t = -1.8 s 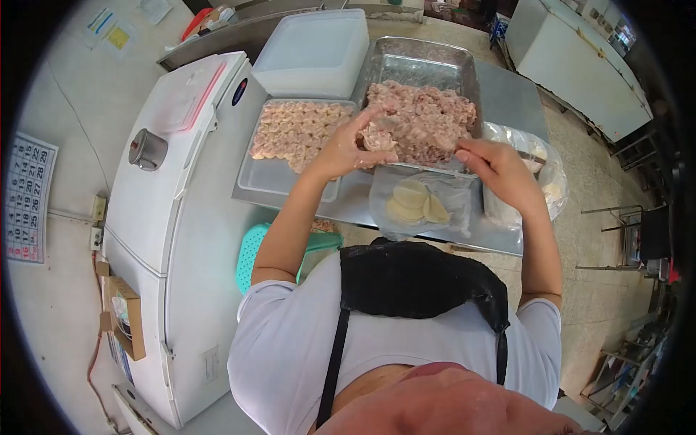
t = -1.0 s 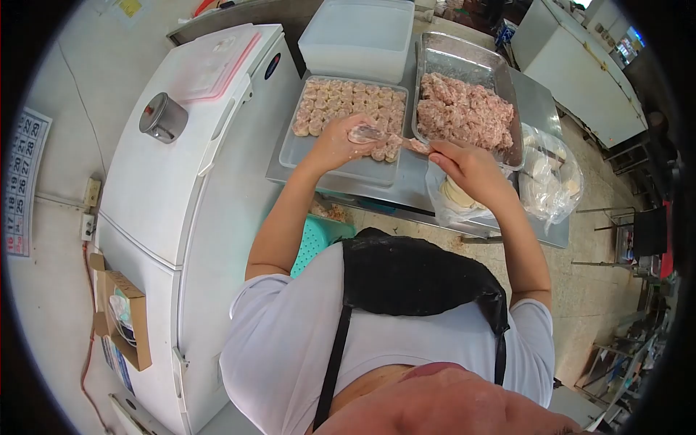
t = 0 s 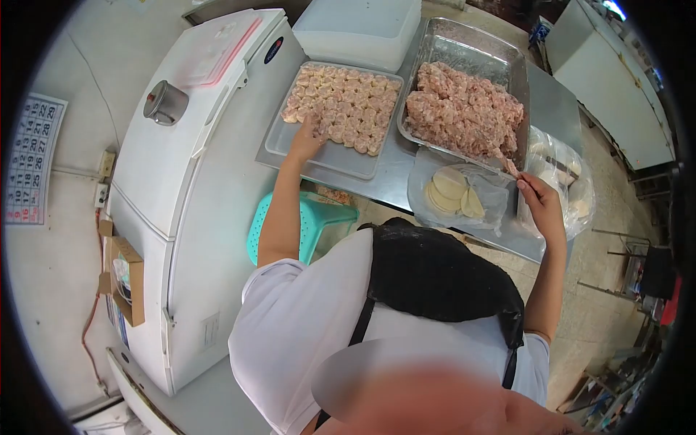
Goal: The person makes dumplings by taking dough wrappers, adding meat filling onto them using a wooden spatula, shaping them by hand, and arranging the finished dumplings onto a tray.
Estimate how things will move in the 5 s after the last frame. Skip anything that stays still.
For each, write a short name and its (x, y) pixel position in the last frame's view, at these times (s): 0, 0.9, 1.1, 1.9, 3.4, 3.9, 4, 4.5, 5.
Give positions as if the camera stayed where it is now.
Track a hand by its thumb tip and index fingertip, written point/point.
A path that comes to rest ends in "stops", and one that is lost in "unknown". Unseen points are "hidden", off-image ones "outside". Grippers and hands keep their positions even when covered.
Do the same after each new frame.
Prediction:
wooden spatula: (503, 161) (511, 153) (504, 164) (473, 155) (506, 116) (502, 135) (505, 135) (510, 130) (504, 129)
dumpling with meat filling: (316, 126) (332, 130) (338, 131) (323, 132) stops
round dumpling wrapper: hidden hidden hidden (441, 167) (470, 109) (473, 109) (466, 109) (472, 95) (473, 110)
left hand: (323, 129)/(313, 108) (349, 142)/(335, 121) (351, 135)/(344, 114) (445, 154)/(444, 157) (461, 92)/(467, 88) (440, 79)/(470, 79) (435, 76)/(464, 79) (481, 105)/(470, 62) (483, 131)/(481, 110)
right hand: (521, 181)/(520, 175) (529, 154)/(532, 156) (530, 165)/(530, 166) (489, 160)/(497, 166) (518, 124)/(509, 137) (520, 147)/(519, 138) (528, 151)/(529, 142) (531, 133)/(520, 134) (527, 144)/(524, 134)

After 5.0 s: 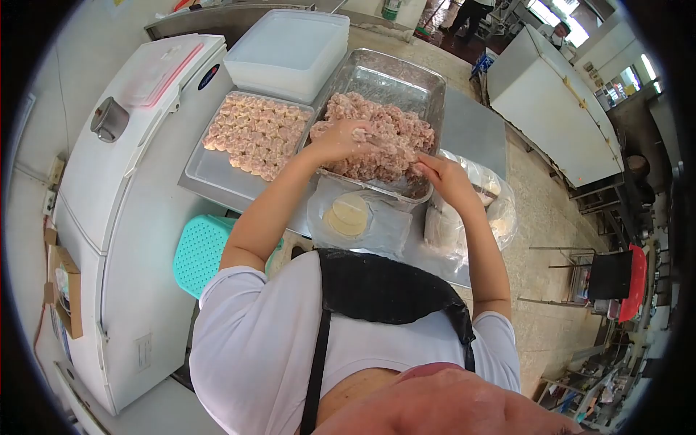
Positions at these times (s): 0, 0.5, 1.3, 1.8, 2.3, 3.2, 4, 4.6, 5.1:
wooden spatula: (394, 153) (432, 166) (298, 166) (346, 185) (359, 173) (380, 183) (421, 187) stops
round dumpling wrapper: (364, 137) (370, 151) (277, 151) (208, 156) (225, 147) hidden hidden hidden hidden
stack of dough wrappers: (349, 212) (349, 212) (349, 212) (349, 212) (349, 212) (348, 217) (359, 220) (338, 194) (370, 151)
left hand: (372, 156)/(374, 136) (386, 163)/(385, 126) (291, 171)/(290, 144) (209, 164)/(205, 145) (230, 157)/(224, 133) (341, 213)/(340, 198) (345, 232)/(355, 207) (332, 199)/(342, 180) (354, 124)/(384, 138)
right hand: (418, 166)/(417, 157) (451, 179)/(448, 175) (328, 182)/(332, 172) (354, 205)/(357, 200) (371, 193)/(374, 186) (398, 186)/(403, 185) (371, 234)/(377, 232) (370, 231)/(376, 222) (374, 151)/(379, 137)

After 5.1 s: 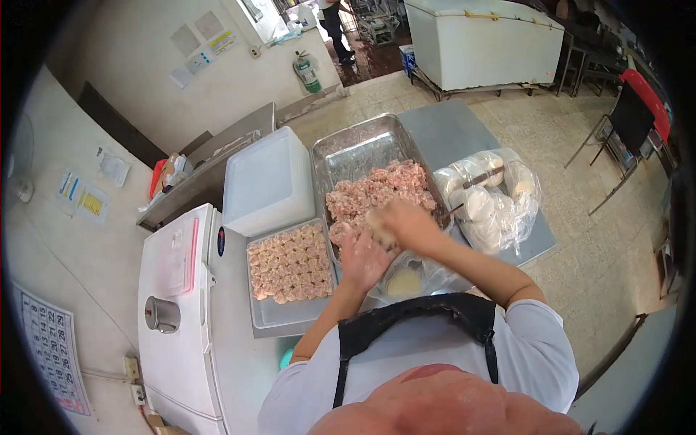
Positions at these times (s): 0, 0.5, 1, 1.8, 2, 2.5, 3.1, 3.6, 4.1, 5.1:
stack of dough wrappers: (381, 226) (375, 252) (406, 237) (441, 276) (440, 277) (432, 263) (402, 280) stops
stack of dough wrappers: (403, 284) (403, 284) (403, 284) (410, 279) (401, 279) (360, 286) (365, 266) (388, 232) (387, 268) (399, 277)
left hand: (353, 220)/(383, 209) (345, 227)/(387, 211) (392, 253)/(410, 245) (410, 288)/(408, 268) (400, 284)/(394, 274) (353, 286)/(350, 281) (345, 268)/(348, 253) (335, 228)/(383, 208) (340, 239)/(385, 221) (379, 276)/(372, 272)
right hand: (383, 224)/(379, 210) (382, 239)/(371, 230) (404, 239)/(400, 228) (433, 271)/(430, 261) (433, 271)/(430, 261) (423, 258)/(419, 250) (376, 260)/(375, 256) (389, 240)/(378, 224) (385, 263)/(367, 257) (425, 261)/(422, 254)

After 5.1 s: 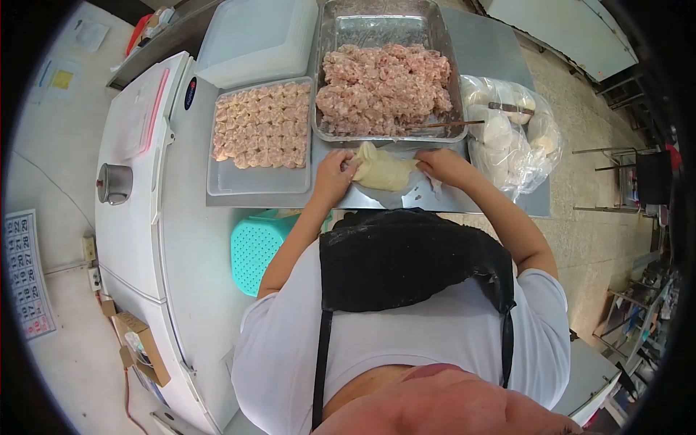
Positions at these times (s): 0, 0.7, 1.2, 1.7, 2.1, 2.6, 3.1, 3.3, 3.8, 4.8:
wooden spatula: (442, 125) (442, 125) (434, 124) (434, 110) (375, 133) (359, 131) (371, 131) (391, 98) (413, 102) (434, 89)
round dumpling wrapper: (368, 159) (414, 155) (396, 142) (313, 149) (282, 147) (286, 150) (292, 153) (329, 121) (374, 90) (404, 86)
left hand: (363, 162)/(356, 154) (419, 164)/(411, 145) (388, 145)/(386, 146) (302, 135)/(309, 132) (271, 138)/(282, 135) (280, 140)/(286, 133) (278, 143)/(283, 135) (304, 111)/(316, 102) (332, 72)/(357, 57) (419, 98)/(399, 71)
right hand: (420, 164)/(418, 154) (426, 145)/(435, 150) (447, 124)/(448, 119) (444, 113)/(446, 112) (388, 131)/(392, 127) (368, 125)/(381, 126) (380, 126)/(390, 128) (399, 105)/(399, 113) (446, 112)/(446, 105) (462, 92)/(453, 89)

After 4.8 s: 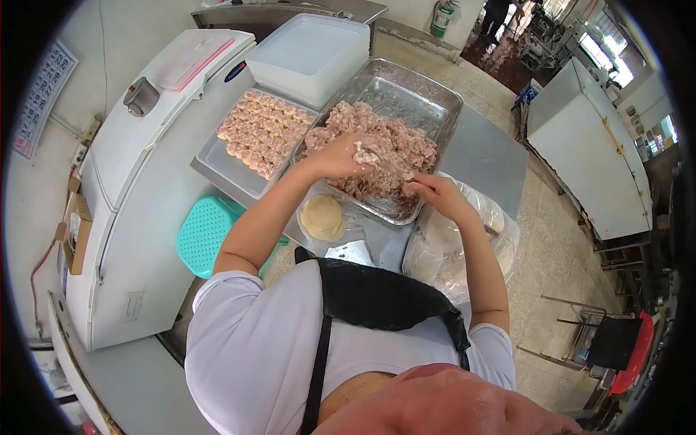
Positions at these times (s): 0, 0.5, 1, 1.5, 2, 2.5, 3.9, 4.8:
wooden spatula: (396, 170) (416, 177) (357, 183) (262, 172) (301, 199) (353, 191) (367, 197) (339, 152)
round dumpling wrapper: (367, 154) (353, 156) (340, 163) (233, 155) (216, 142) (216, 136) hidden hidden
round dumpling wrapper: hidden hidden hidden hidden hidden hidden (269, 165) (320, 134)
left hand: (372, 170)/(372, 141) (361, 172)/(363, 136) (347, 179)/(351, 149) (239, 168)/(241, 145) (219, 152)/(214, 130) (226, 146)/(226, 125) (258, 154)/(266, 149) (300, 108)/(325, 109)
right hand: (415, 181)/(410, 176) (429, 190)/(429, 182) (389, 205)/(392, 188) (278, 193)/(287, 180) (297, 225)/(307, 214) (366, 202)/(373, 206) (379, 198)/(387, 202) (338, 158)/(342, 154)

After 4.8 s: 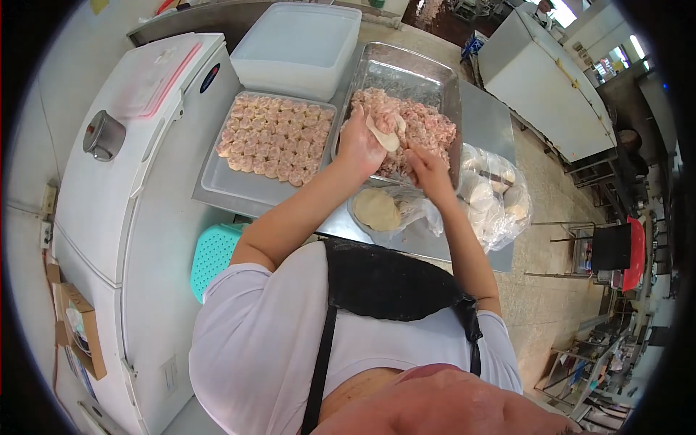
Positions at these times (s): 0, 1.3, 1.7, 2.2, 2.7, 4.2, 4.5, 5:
wooden spatula: (405, 144) (454, 159) (477, 168) (477, 150) (438, 152) (419, 161) (368, 157) (291, 163)
round dumpling wrapper: (384, 129) (417, 142) (448, 154) (424, 145) (404, 141) (364, 137) (329, 145) (258, 155)
left hand: (356, 105)/(381, 102) (403, 113)/(421, 117) (457, 157)/(456, 128) (434, 157)/(433, 138) (417, 153)/(403, 139) (374, 154)/(381, 120) (342, 165)/(337, 140) (270, 170)/(269, 146)
right hand: (410, 151)/(404, 145) (477, 171)/(475, 161) (496, 179)/(487, 171) (491, 167)/(486, 158) (464, 164)/(463, 155) (439, 177)/(439, 169) (397, 178)/(400, 166) (326, 184)/(331, 170)

